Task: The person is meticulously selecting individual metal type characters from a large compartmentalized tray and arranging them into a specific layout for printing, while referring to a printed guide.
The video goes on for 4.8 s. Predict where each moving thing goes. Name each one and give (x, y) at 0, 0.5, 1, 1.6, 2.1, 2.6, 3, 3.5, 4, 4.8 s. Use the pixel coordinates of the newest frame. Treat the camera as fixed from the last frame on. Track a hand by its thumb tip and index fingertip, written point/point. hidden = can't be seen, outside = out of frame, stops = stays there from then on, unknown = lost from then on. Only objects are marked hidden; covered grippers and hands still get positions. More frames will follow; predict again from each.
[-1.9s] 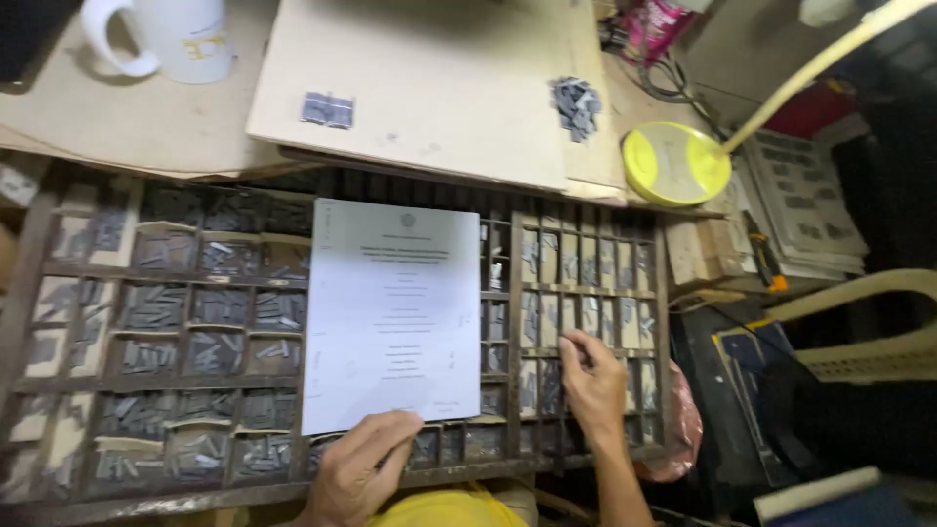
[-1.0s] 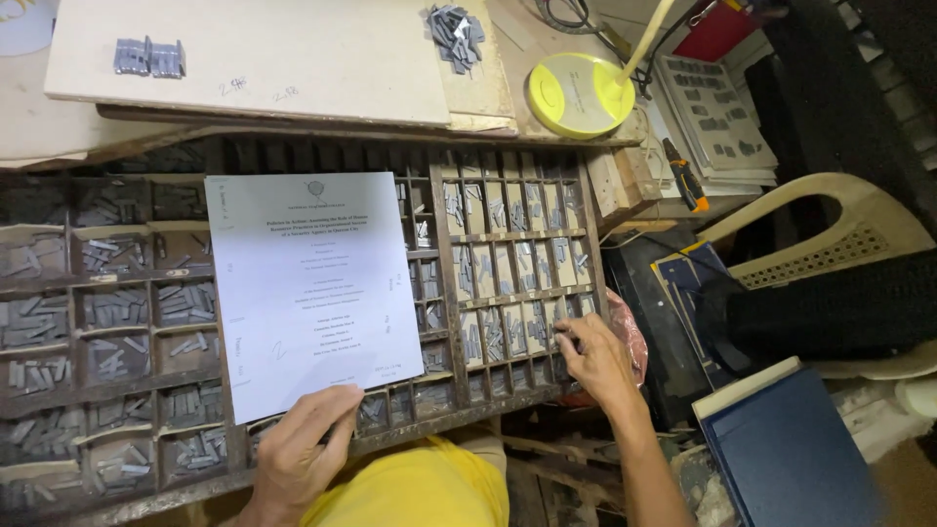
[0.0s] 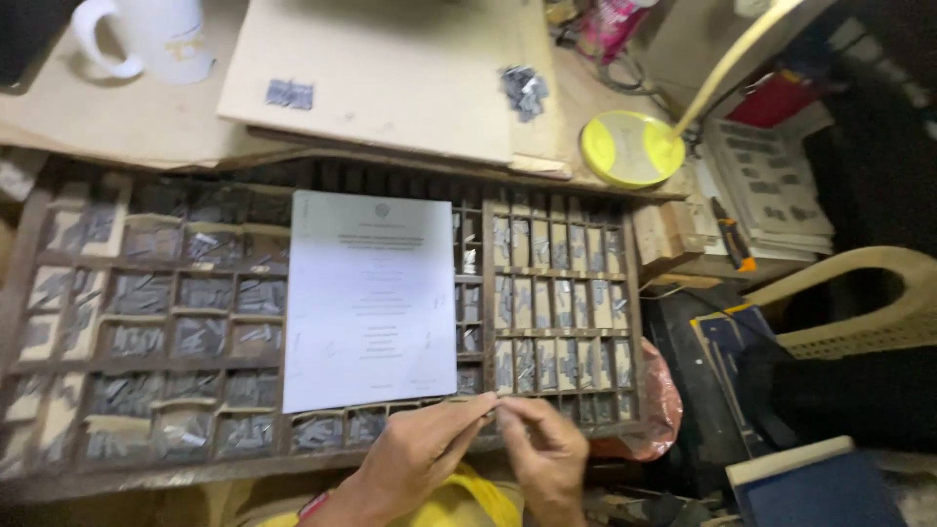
row of metal type: (489, 405) (421, 400) (406, 401) (407, 393) (455, 383) (470, 393) (463, 390) (460, 393) (441, 401) (408, 392)
small metal type piece: hidden hidden (585, 245) (580, 278) (538, 353) hidden hidden hidden hidden hidden
left hand: (483, 429)/(493, 399) (405, 420)/(423, 395) (394, 420)/(408, 396) (409, 412)/(411, 384) (456, 394)/(460, 372) (462, 400)/(466, 371) (462, 404)/(457, 363) (461, 406)/(454, 367) (433, 415)/(442, 398) (415, 405)/(408, 373)
right hand: (504, 415)/(500, 406) (511, 351)/(508, 326) (590, 255)/(584, 244) (586, 284)/(584, 271) (552, 357)/(545, 346) (491, 391)/(479, 394) (493, 399)/(474, 387) (489, 404)/(471, 393) (485, 407)/(472, 397) (534, 376)/(530, 370)

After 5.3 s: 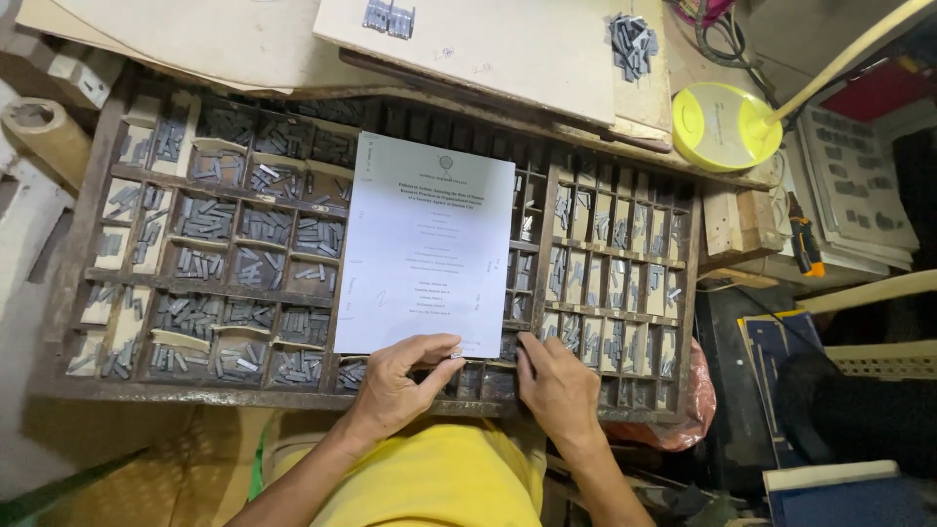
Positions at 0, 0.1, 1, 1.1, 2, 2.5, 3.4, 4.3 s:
row of metal type: (455, 353) (455, 353) (461, 356) (465, 359) (475, 371) (477, 374) (482, 376) (455, 361)
left hand: (461, 368)/(459, 339) (460, 368)/(459, 340) (465, 370)/(464, 342) (470, 371)/(469, 344) (480, 385)/(477, 345) (482, 386)/(480, 349) (486, 389)/(484, 349) (453, 367)/(459, 349)
right hand: (517, 351)/(523, 339) (515, 347)/(524, 342) (656, 487)/(631, 469) (641, 471)/(623, 458) (582, 345)/(581, 332) (578, 345)/(577, 333) (575, 346)/(574, 332) (574, 349)/(579, 340)

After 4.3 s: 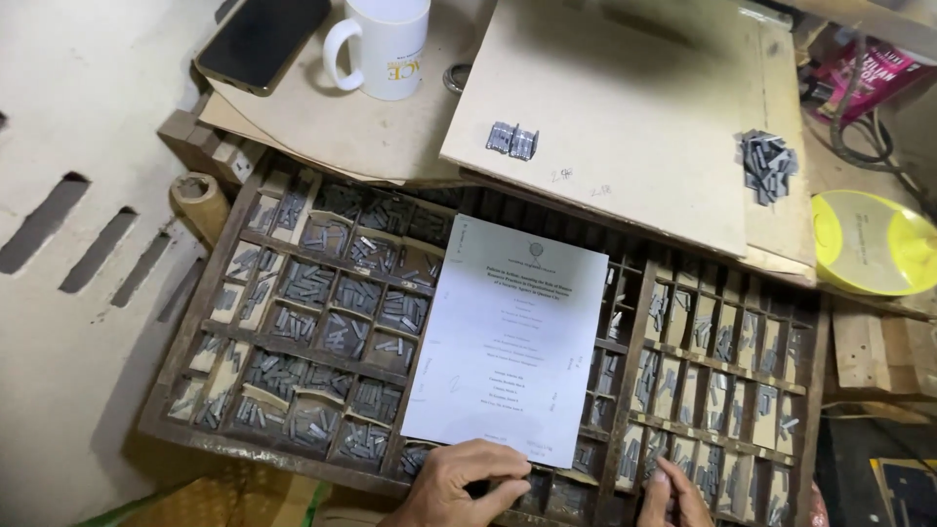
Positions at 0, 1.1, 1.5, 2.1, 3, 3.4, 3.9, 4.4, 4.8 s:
left hand: (522, 487)/(530, 465) (526, 489)/(531, 468) (521, 485)/(526, 449) (520, 493)/(521, 449) (520, 495)/(519, 453) (519, 498)/(519, 454) (522, 498)/(521, 463) (522, 503)/(533, 482) (526, 506)/(534, 476)
right hand: (655, 470)/(661, 456) (655, 482)/(663, 463) (650, 469)/(650, 457) (656, 472)/(654, 456) (652, 470)/(652, 454) (652, 471)/(652, 454) (646, 468)/(650, 477) (638, 463)/(635, 471) (647, 468)/(651, 465)

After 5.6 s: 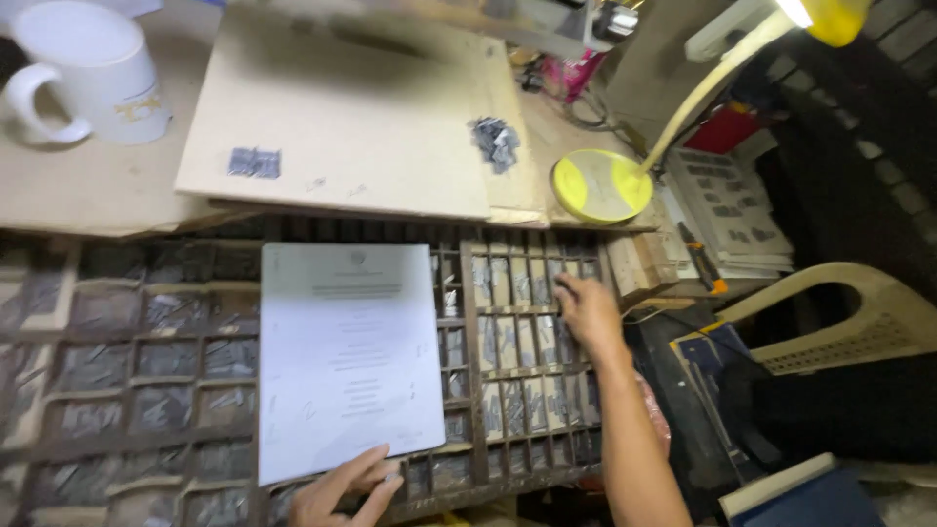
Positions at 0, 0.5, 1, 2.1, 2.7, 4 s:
row of metal type: (392, 476) (403, 469) (403, 472) (416, 463) (476, 439) (420, 466)
small metal type piece: hidden hidden (560, 289) (548, 355) (493, 430) hidden
left hand: (395, 484)/(392, 441) (412, 480)/(399, 439) (413, 484)/(403, 444) (419, 477)/(420, 452) (471, 457)/(477, 429) (416, 483)/(423, 457)
right hand: (559, 291)/(558, 278) (556, 290)/(559, 282) (561, 294)/(562, 284) (554, 361)/(550, 345) (509, 443)/(497, 433) (518, 362)/(514, 364)

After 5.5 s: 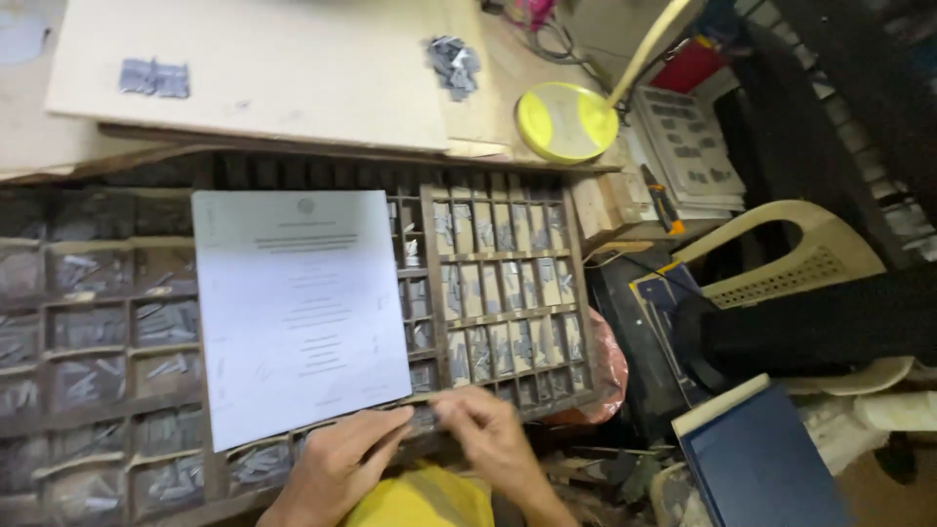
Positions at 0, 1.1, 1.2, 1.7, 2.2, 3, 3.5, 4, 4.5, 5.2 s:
row of metal type: (407, 422) (420, 396) (435, 386) (457, 402) (403, 411) (411, 428) (425, 430) (416, 431) stops
left hand: (399, 442)/(409, 411) (418, 417)/(423, 385) (434, 408)/(439, 376) (443, 428)/(460, 391) (406, 421)/(408, 399) (420, 438)/(410, 403) (423, 441)/(421, 409) (416, 440)/(410, 407) (412, 443)/(406, 410) (415, 447)/(409, 413)
right hand: (449, 398)/(443, 411) (533, 351)/(531, 329) (530, 364)/(527, 350) (503, 403)/(493, 373) (581, 345)/(575, 339) (483, 413)/(474, 407) (443, 433)/(436, 420) (437, 434)/(434, 420) stops

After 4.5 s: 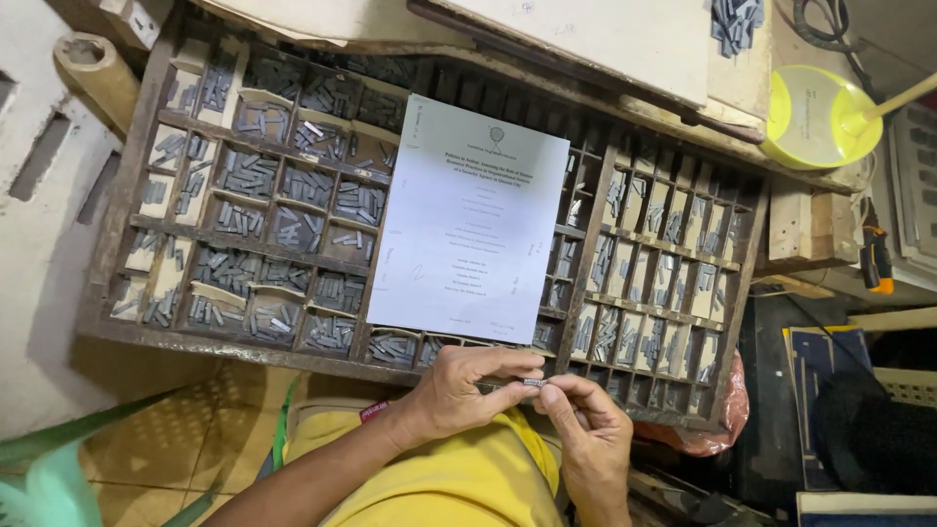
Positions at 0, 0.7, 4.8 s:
row of metal type: (533, 382) (534, 385) (509, 16)
right hand: (548, 392)/(547, 380) (548, 395)/(547, 383) (738, 52)/(751, 36)

